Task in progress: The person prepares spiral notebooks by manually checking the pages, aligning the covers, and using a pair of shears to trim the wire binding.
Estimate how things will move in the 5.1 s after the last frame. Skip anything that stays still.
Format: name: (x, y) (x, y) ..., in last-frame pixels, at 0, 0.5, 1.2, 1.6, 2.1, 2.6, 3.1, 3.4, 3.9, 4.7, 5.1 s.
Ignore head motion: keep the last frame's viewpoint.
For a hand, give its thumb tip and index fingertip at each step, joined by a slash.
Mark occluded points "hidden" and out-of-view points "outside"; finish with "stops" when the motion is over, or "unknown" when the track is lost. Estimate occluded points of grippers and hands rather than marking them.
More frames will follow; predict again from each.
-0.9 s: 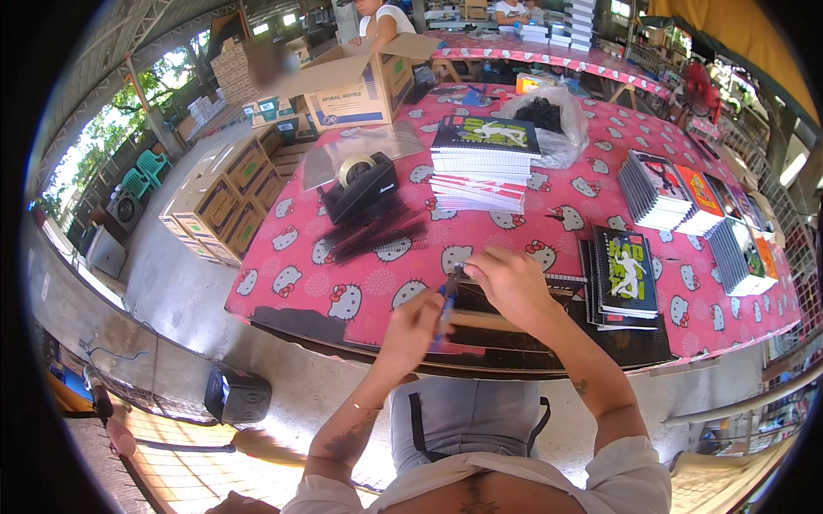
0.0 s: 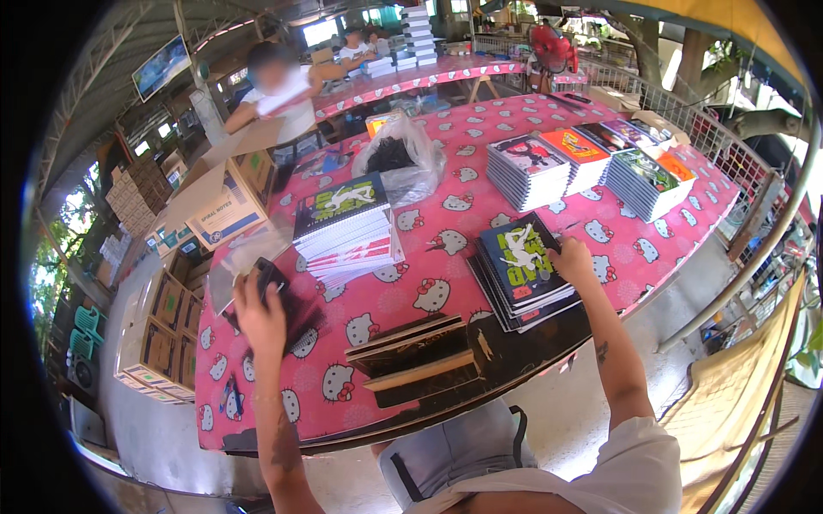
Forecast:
dark notebook with green and white cover art: (341, 203) (343, 196) (428, 304) (407, 335) (423, 331) (423, 328) stops
left hand: (273, 285)/(258, 267) (335, 224)/(335, 215) (411, 293)/(413, 281) (377, 352)/(348, 327) (296, 336)/(290, 324) (301, 327)/(293, 318) (301, 351)/(296, 338) (331, 347)/(326, 326) (352, 351)/(348, 341) (368, 344)/(359, 329) (412, 369)/(366, 334)
right hand: (549, 251)/(560, 244) (446, 320)/(444, 269) (446, 326)/(445, 307) (437, 334)/(450, 287) (449, 330)/(456, 296) (448, 328)/(455, 296) (448, 329)/(456, 292) (381, 347)/(372, 323) (371, 338)/(370, 334) (388, 338)/(380, 331) (391, 330)/(387, 326)

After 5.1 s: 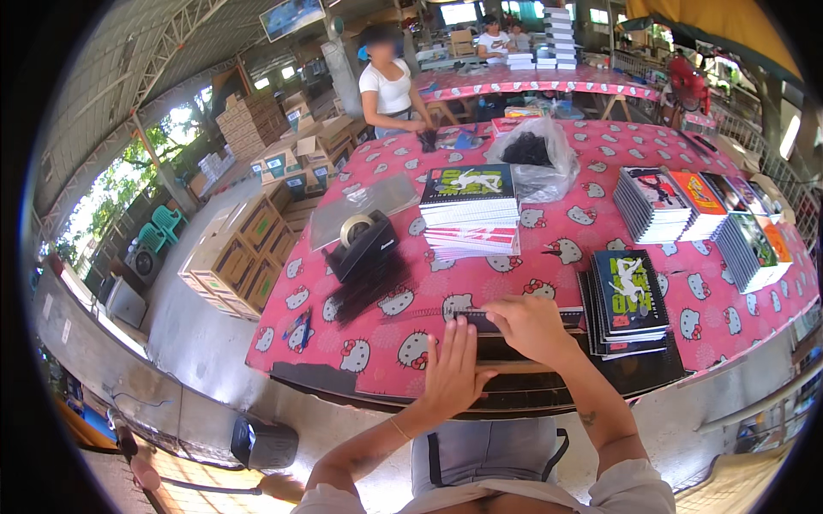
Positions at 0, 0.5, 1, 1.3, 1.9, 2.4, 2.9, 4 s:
dark notebook with green and white cover art: (518, 320) (523, 326) (528, 325) (515, 336) (507, 329) (504, 332) (492, 330) (500, 331)
black spiral binding coil: (418, 315) (432, 318) (438, 310) (481, 325) (500, 317) (498, 322) (491, 320) (502, 323)
left hand: (496, 358)/(467, 311) (501, 349)/(481, 306) (520, 361)/(509, 306) (520, 372)/(507, 325) (519, 345)/(502, 295) (531, 356)/(515, 301) (541, 355)/(527, 302) (513, 328)/(521, 316)
right hand: (494, 314)/(490, 310) (532, 327)/(519, 312) (531, 331)/(521, 307) (545, 340)/(551, 291) (524, 340)/(528, 328) (536, 339)/(535, 330) (533, 341)/(535, 337) (543, 325)/(549, 311)

